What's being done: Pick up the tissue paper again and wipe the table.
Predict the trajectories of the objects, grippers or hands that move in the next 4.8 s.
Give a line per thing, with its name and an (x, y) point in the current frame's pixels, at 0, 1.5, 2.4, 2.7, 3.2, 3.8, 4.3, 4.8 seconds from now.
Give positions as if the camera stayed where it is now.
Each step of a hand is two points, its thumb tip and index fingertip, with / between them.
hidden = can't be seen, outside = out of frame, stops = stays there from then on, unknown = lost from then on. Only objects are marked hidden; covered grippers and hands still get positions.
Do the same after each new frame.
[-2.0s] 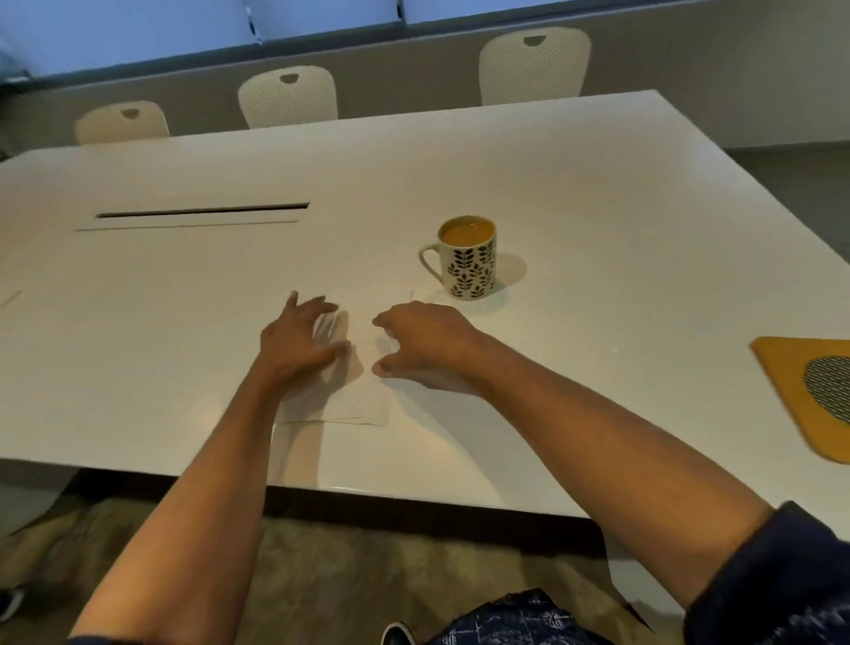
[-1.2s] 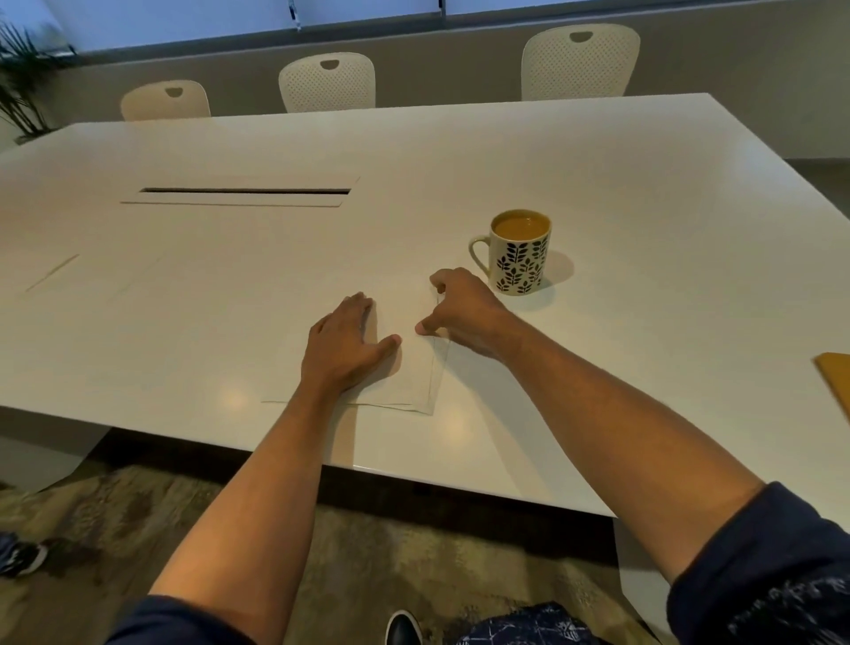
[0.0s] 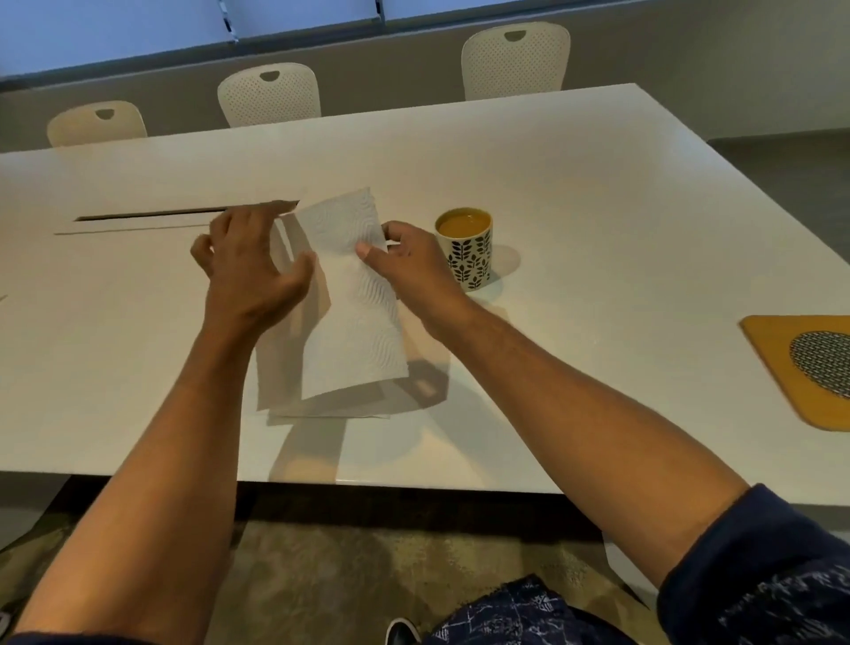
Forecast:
white tissue paper: (339, 303) (534, 368) (525, 360) (495, 346) (464, 332) (477, 331) (526, 324) (566, 344)
left hand: (306, 254)/(289, 206) (577, 399)/(545, 309) (542, 381)/(539, 317) (491, 345)/(499, 305) (462, 329)/(453, 291) (476, 331)/(464, 290) (520, 333)/(513, 293) (560, 346)/(568, 308)
right hand: (362, 246)/(363, 243) (545, 366)/(561, 296) (536, 372)/(533, 316) (497, 348)/(499, 304) (469, 334)/(465, 293) (477, 330)/(473, 292) (523, 328)/(521, 291) (568, 351)/(581, 347)

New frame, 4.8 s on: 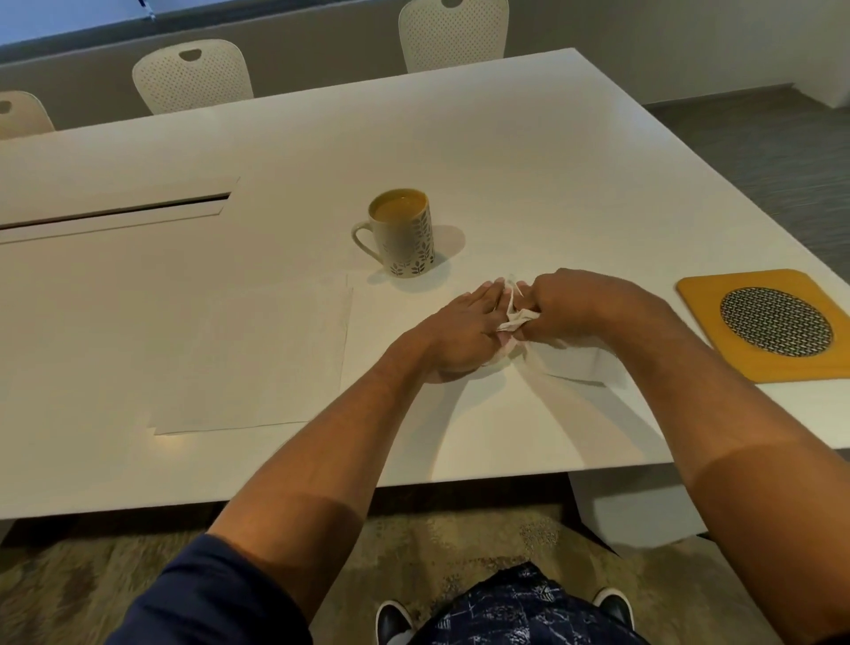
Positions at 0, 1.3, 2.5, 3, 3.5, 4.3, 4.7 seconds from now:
white tissue paper: (515, 322) (482, 355) (572, 388) (474, 401) (510, 333) (597, 303) (629, 247)
left hand: (505, 326)/(511, 286) (460, 345)/(454, 347) (551, 370)/(547, 347) (451, 376)/(453, 345) (488, 310)/(471, 306) (564, 287)/(557, 280) (629, 218)/(618, 210)
right hand: (512, 330)/(527, 325) (465, 355)/(471, 315) (554, 393)/(568, 363) (453, 398)/(464, 370) (498, 320)/(509, 298) (583, 284)/(596, 276) (634, 200)/(647, 191)

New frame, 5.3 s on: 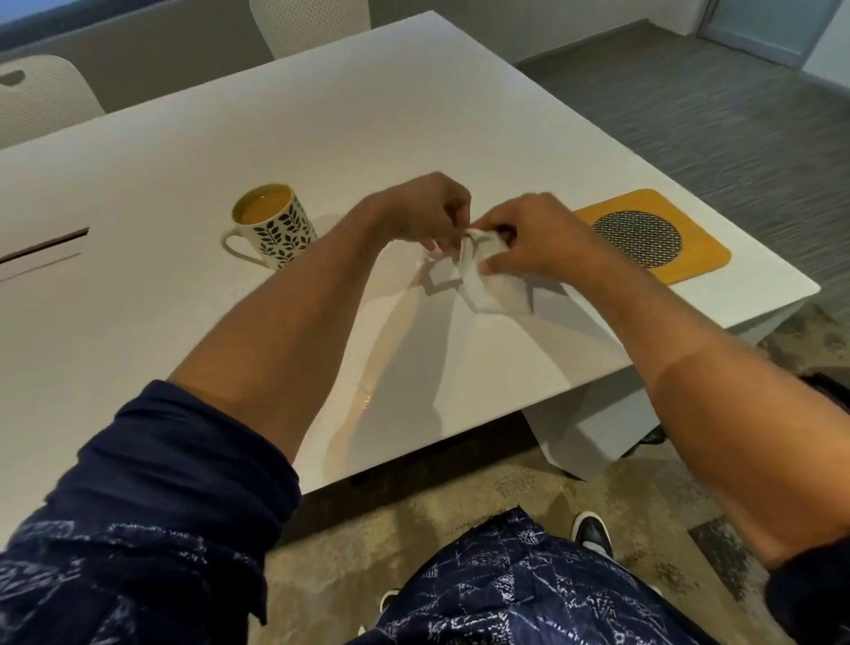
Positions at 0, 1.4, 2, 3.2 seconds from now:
white tissue paper: (483, 270) (423, 356) (458, 367) (575, 131)
left hand: (456, 245)/(458, 236) (393, 276)/(402, 245) (394, 276)/(403, 245) (584, 135)/(583, 124)
right hand: (484, 270)/(472, 231) (413, 343)/(377, 341) (457, 347)/(448, 347) (595, 132)/(596, 107)

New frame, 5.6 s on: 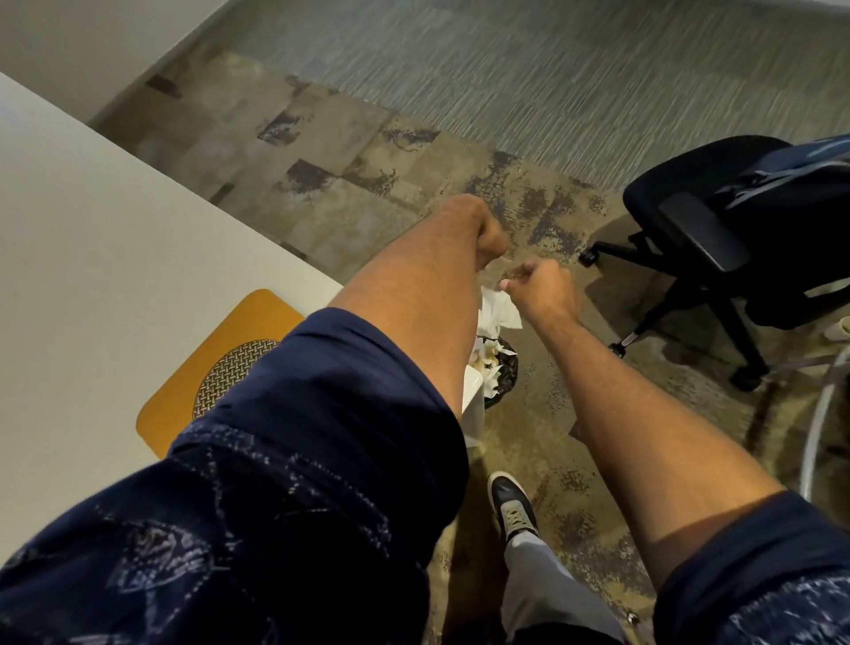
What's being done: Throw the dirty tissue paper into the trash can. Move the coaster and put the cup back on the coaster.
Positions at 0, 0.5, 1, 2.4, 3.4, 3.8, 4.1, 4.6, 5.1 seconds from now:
white tissue paper: (497, 311) (524, 358) stops
yellow square coaster with patterned circle: (236, 376) (236, 376) (236, 376) (280, 392) (11, 641) outside outside outside outside
right hand: (501, 279)/(512, 272) (525, 275)/(526, 282) (410, 229)/(423, 231) (211, 348)/(257, 322) outside/(1, 535) outside outside outside outside

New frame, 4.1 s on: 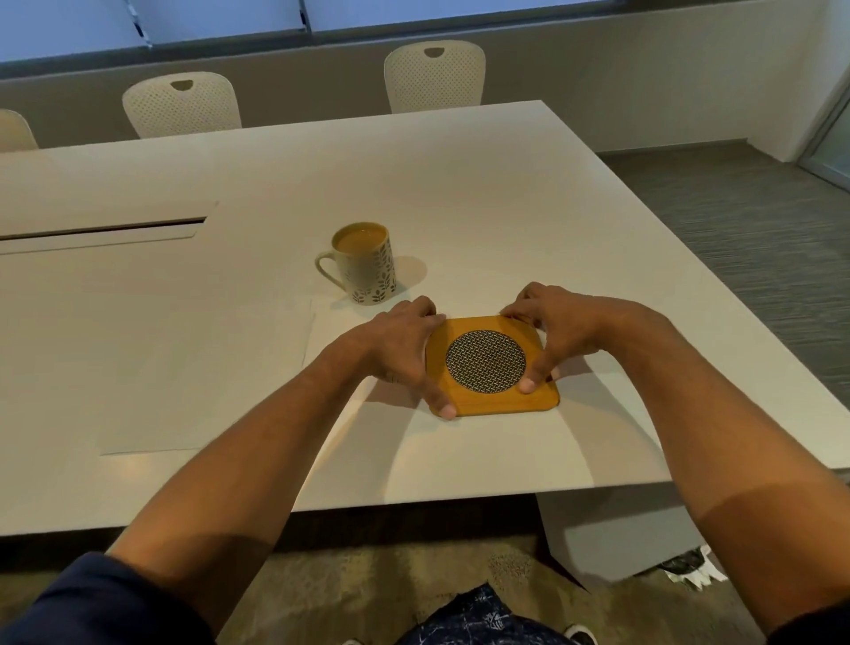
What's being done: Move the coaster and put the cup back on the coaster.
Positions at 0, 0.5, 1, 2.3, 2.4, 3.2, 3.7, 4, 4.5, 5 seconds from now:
yellow square coaster with patterned circle: (486, 362) (493, 366) (493, 366) (490, 379) stops
leaf-patterned mug: (364, 263) (364, 263) (364, 263) (367, 263) (367, 264) (382, 264) (439, 253) (476, 278) (490, 323) (496, 339)
left hand: (457, 411)/(449, 321) (464, 417)/(453, 325) (462, 417)/(452, 331) (311, 249)/(333, 267) (313, 249)/(332, 268) (333, 245)/(345, 264) (392, 229)/(391, 254) (429, 250)/(427, 284) (444, 300)/(441, 337) (452, 316)/(447, 349)
right hand: (523, 390)/(501, 316) (529, 392)/(508, 322) (526, 389)/(508, 321) (342, 286)/(371, 241) (341, 290)/(371, 240) (355, 283)/(385, 233) (412, 278)/(442, 221) (449, 307)/(476, 244) (459, 353)/(492, 285) (468, 365)/(501, 297)

